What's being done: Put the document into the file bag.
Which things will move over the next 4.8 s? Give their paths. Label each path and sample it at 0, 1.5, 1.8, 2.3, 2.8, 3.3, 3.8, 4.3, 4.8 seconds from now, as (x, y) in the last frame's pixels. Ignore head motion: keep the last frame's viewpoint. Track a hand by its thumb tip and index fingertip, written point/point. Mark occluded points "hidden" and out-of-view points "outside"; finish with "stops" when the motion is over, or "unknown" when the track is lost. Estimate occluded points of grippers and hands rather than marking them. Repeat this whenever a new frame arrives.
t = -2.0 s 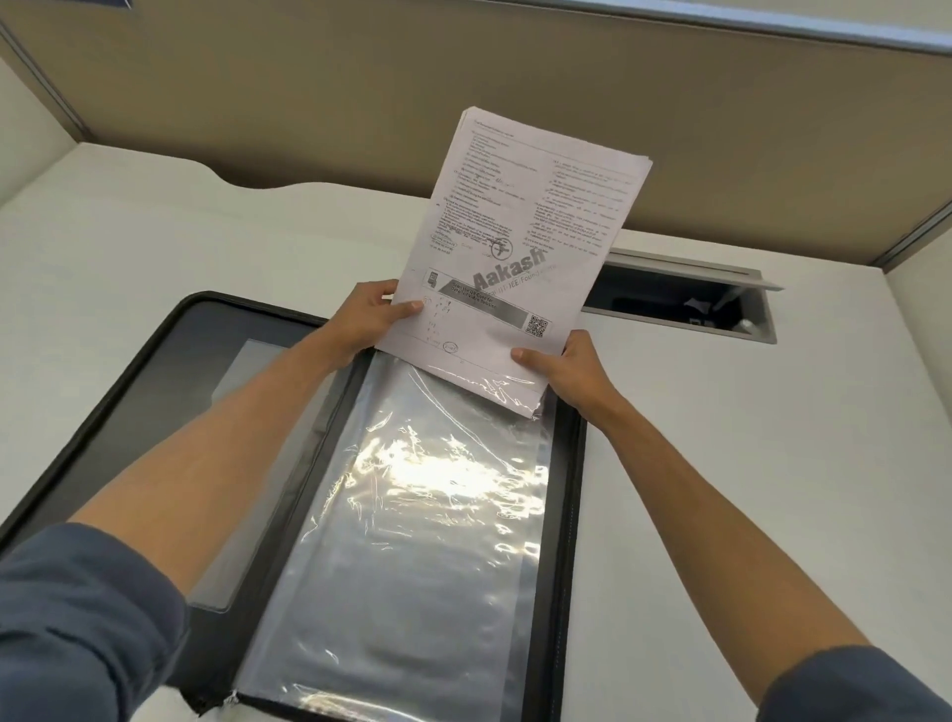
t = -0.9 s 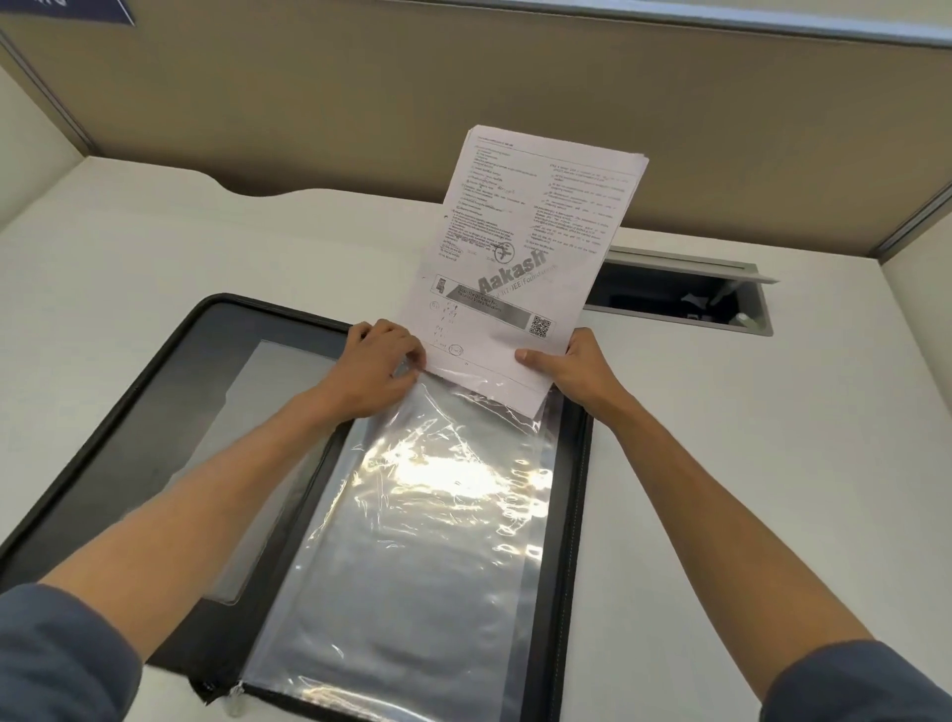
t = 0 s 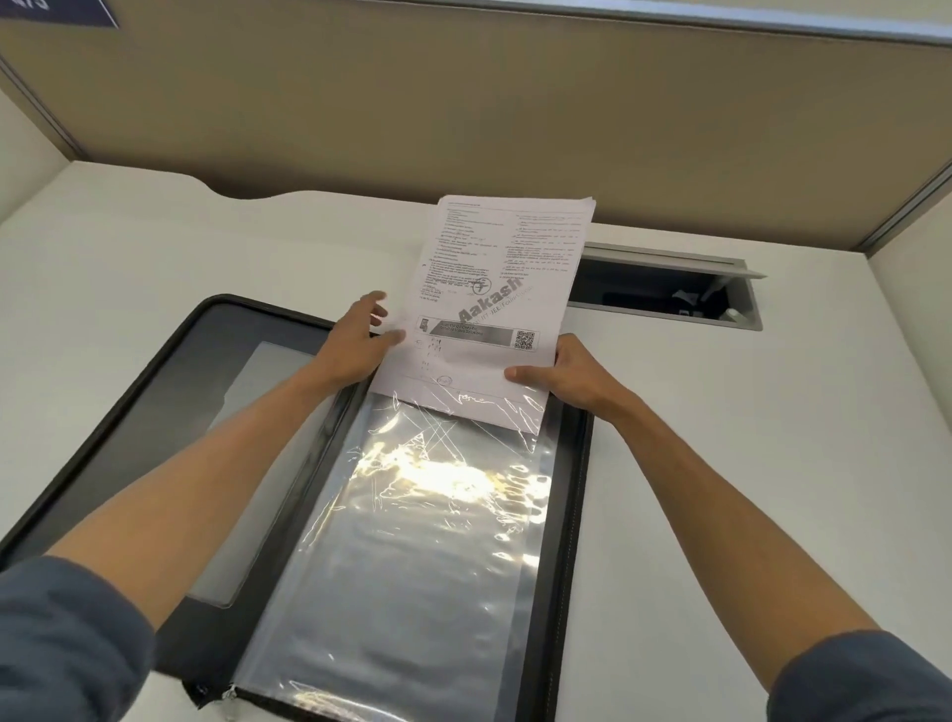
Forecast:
printed paper document: (482, 305) (459, 395) (453, 405) (445, 440) (439, 440) (424, 482) (414, 503) (403, 527) (413, 528)
left hand: (400, 333)/(388, 296) (418, 314)/(403, 298) (409, 339)/(402, 342) (419, 344)/(424, 322) (410, 357)/(404, 306) (373, 349)/(392, 338) (374, 344)/(385, 333) (372, 342)/(384, 329) (374, 360)/(392, 335)
right hand: (507, 371)/(503, 344) (536, 361)/(545, 330) (534, 338)/(547, 325) (524, 359)/(533, 342) (484, 341)/(497, 322) (481, 350)/(480, 357) (469, 372)/(463, 368) (459, 394)/(459, 385) (454, 395)/(471, 386)

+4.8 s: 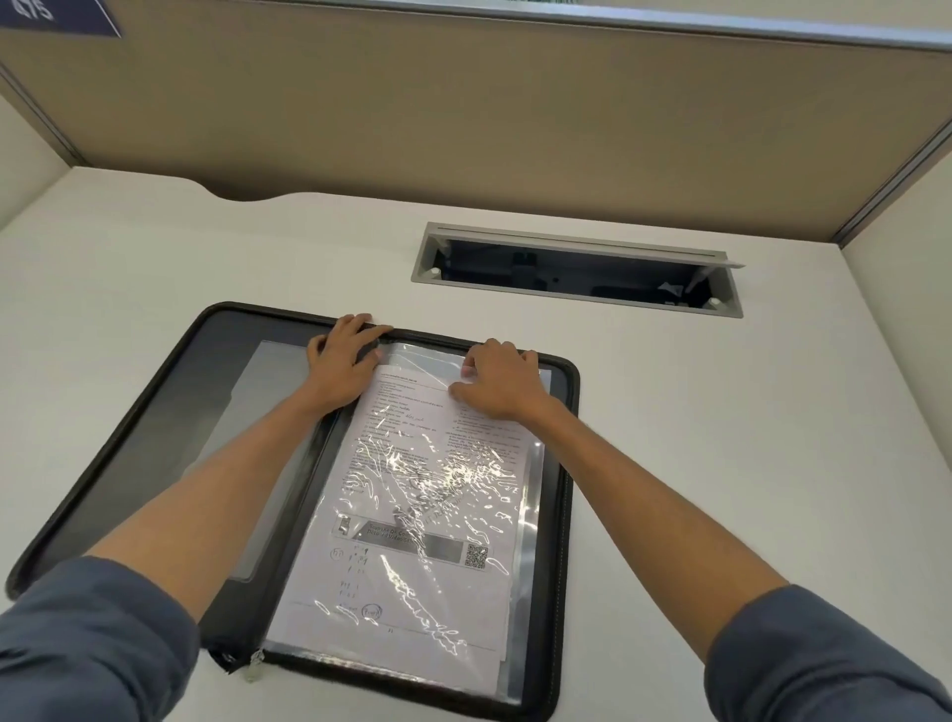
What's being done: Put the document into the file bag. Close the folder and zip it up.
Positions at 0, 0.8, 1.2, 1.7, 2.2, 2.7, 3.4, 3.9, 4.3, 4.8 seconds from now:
printed paper document: (415, 509) (440, 520) (517, 515) (525, 523) (525, 523) (525, 523) hidden hidden hidden hidden
maroon and black zip folder: (320, 479) (323, 508) (403, 511) (415, 507) (410, 533) outside (571, 555) (551, 544) (558, 548) (555, 552)
left hand: (374, 351)/(390, 327) (321, 485)/(304, 424) (385, 489)/(365, 431) (249, 469)/(169, 474) (171, 456)/(148, 443) (427, 412)/(435, 405) (448, 580)/(462, 523) (396, 640)/(410, 624) (362, 696)/(384, 693) (372, 699)/(373, 693)
right hand: (452, 381)/(467, 373) (454, 541)/(493, 466) (540, 533)/(569, 456) (546, 532)/(596, 454) (575, 506)/(616, 464) (500, 539)/(442, 488) (684, 632)/(692, 576) (656, 637)/(673, 588) outside/(489, 700) (386, 715)/outside

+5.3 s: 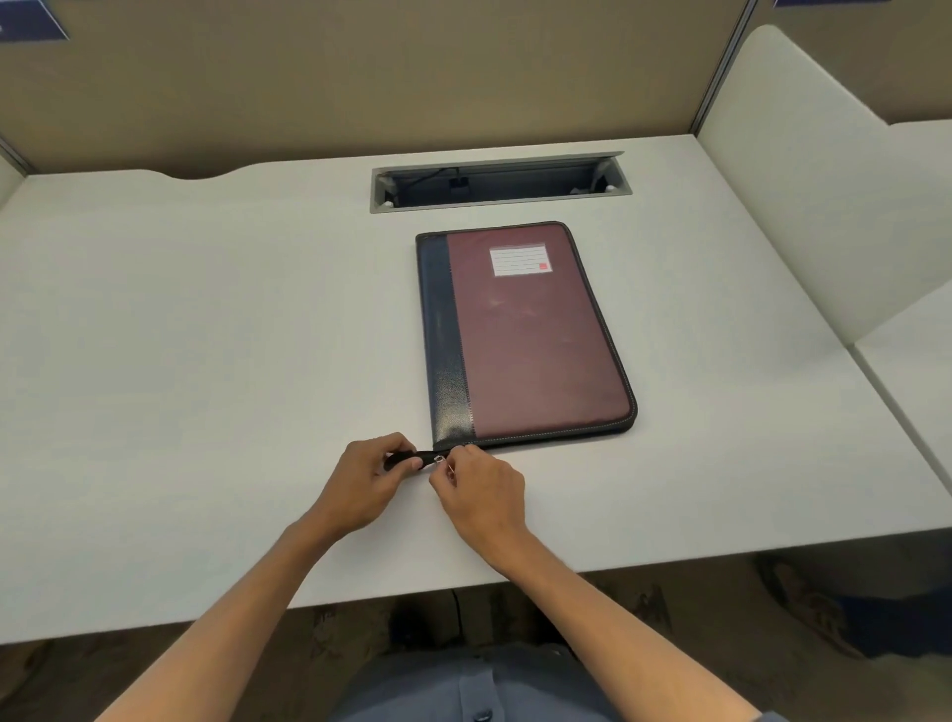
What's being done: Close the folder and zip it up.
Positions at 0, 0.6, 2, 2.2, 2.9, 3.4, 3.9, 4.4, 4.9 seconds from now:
maroon and black zip folder: (521, 330) (522, 331) (529, 338) (521, 335) (523, 336) (519, 336) (516, 336) (511, 351) (512, 349)
left hand: (417, 459)/(417, 468) (411, 455)/(406, 466) (597, 432)/(595, 408) (593, 423)/(587, 403) (592, 433)/(593, 391) (601, 445)/(597, 401) (629, 357)/(569, 297) (622, 375)/(569, 312) (622, 374)/(568, 311)
right hand: (443, 458)/(452, 478) (550, 449)/(559, 464) (638, 391)/(643, 401) (626, 375)/(632, 384) (620, 355)/(619, 363) (604, 289)/(601, 298) (603, 291)/(601, 298) (579, 234)/(576, 239) (517, 224)/(517, 230)

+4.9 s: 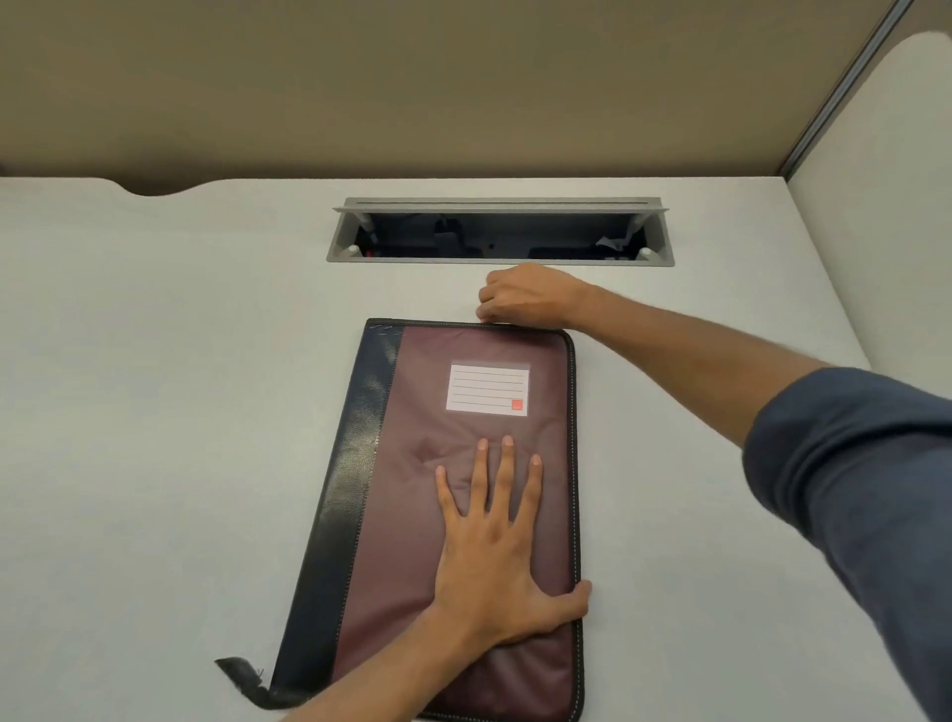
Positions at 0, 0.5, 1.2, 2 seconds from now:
maroon and black zip folder: (449, 499) (444, 500) (446, 506) (411, 466)
left hand: (589, 585)/(534, 458) (587, 583)/(533, 459) (421, 498)/(373, 454) (344, 480)/(302, 457)
right hand: (495, 307)/(498, 312) (392, 300)/(398, 303) (512, 436)/(547, 399) (494, 510)/(533, 483)

